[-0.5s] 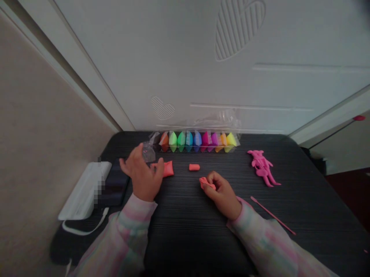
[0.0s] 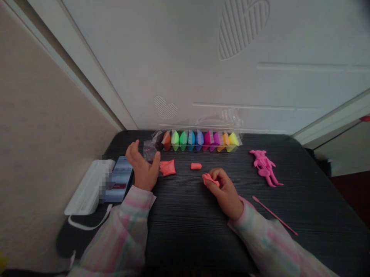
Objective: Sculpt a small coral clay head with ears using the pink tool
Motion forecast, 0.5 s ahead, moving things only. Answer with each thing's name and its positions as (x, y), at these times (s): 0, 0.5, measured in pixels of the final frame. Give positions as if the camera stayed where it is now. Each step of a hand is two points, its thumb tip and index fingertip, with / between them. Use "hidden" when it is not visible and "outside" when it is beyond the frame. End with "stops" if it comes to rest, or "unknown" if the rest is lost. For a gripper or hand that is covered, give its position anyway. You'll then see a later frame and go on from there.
left hand: (159, 155)/(139, 140) (186, 176)/(180, 157)
right hand: (206, 180)/(213, 180) (208, 176)/(207, 176)

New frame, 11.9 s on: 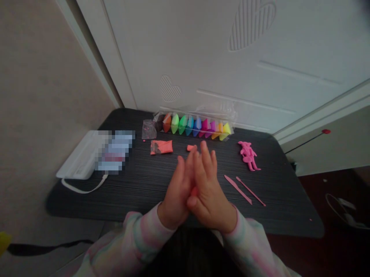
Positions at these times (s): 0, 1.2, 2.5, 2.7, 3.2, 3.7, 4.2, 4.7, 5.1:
larger coral clay lump: (194, 192) (208, 202) (195, 165) (191, 167) (193, 166) (196, 169) stops
oblong coral clay piece: (191, 148) (191, 148) (191, 148) (191, 148) (191, 148) (195, 148) (196, 148) (206, 142) (199, 142)
left hand: (184, 156)/(196, 145) (178, 170)/(198, 144) (164, 140)/(180, 136) (176, 142)/(181, 141) (194, 169)/(196, 167) (194, 151)/(196, 144) (196, 150)/(198, 148) (192, 149)/(194, 149) (193, 150)/(201, 140)

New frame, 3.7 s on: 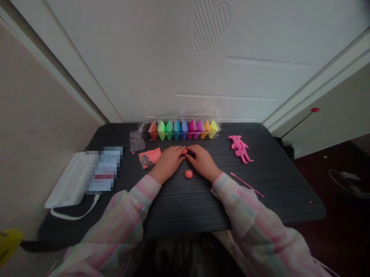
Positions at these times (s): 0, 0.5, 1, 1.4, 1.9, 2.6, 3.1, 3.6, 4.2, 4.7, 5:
larger coral clay lump: (188, 174) (188, 174) (188, 174) (188, 174) (188, 174) (188, 174) (188, 174) (189, 172) (187, 165) stops
oblong coral clay piece: (185, 152) (186, 152) (193, 145) (186, 147) (186, 151) hidden hidden (171, 147) stops
tiny coral clay piece: hidden hidden hidden hidden hidden (202, 145) (203, 144) (201, 144) (200, 144) (197, 147) (188, 154)
bag of coral clay: (150, 158) (150, 158) (150, 158) (150, 158) (150, 158) (147, 158) (141, 158) stops
left hand: (185, 156)/(186, 148) (186, 155)/(188, 152) (181, 154)/(184, 154) (182, 155)/(188, 144) (186, 156)/(190, 154) (181, 151)/(181, 152) (176, 148)/(175, 142) (191, 178)/(195, 171) (189, 169)/(189, 165) (191, 173)/(192, 161) (187, 156)/(188, 148)
right hand: (187, 155)/(184, 150) (187, 154)/(186, 153) (213, 137)/(215, 135) (193, 148)/(192, 145) (189, 153)/(186, 149) (205, 140)/(203, 138) (201, 144)/(197, 140) (200, 144)/(197, 143) (197, 146)/(197, 143) (195, 150)/(192, 145) (189, 157)/(187, 152)

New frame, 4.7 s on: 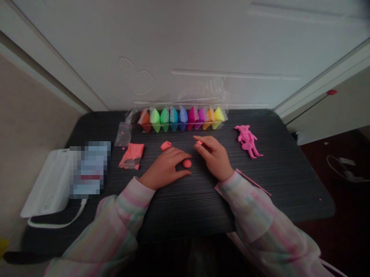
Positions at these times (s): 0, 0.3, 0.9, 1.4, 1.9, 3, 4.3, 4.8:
tiny coral clay piece: (199, 143) (188, 152) (227, 135) (200, 145) (198, 146) (197, 186) hidden hidden
left hand: (191, 173)/(193, 159) (187, 155)/(188, 144) (177, 148)/(175, 145) (181, 150)/(183, 146) stops
right hand: (196, 147)/(193, 140) (188, 156)/(187, 150) (226, 133)/(222, 130) (197, 148)/(199, 146) (199, 145)/(198, 144) (196, 191)/(204, 190) (199, 206)/(192, 184) unknown

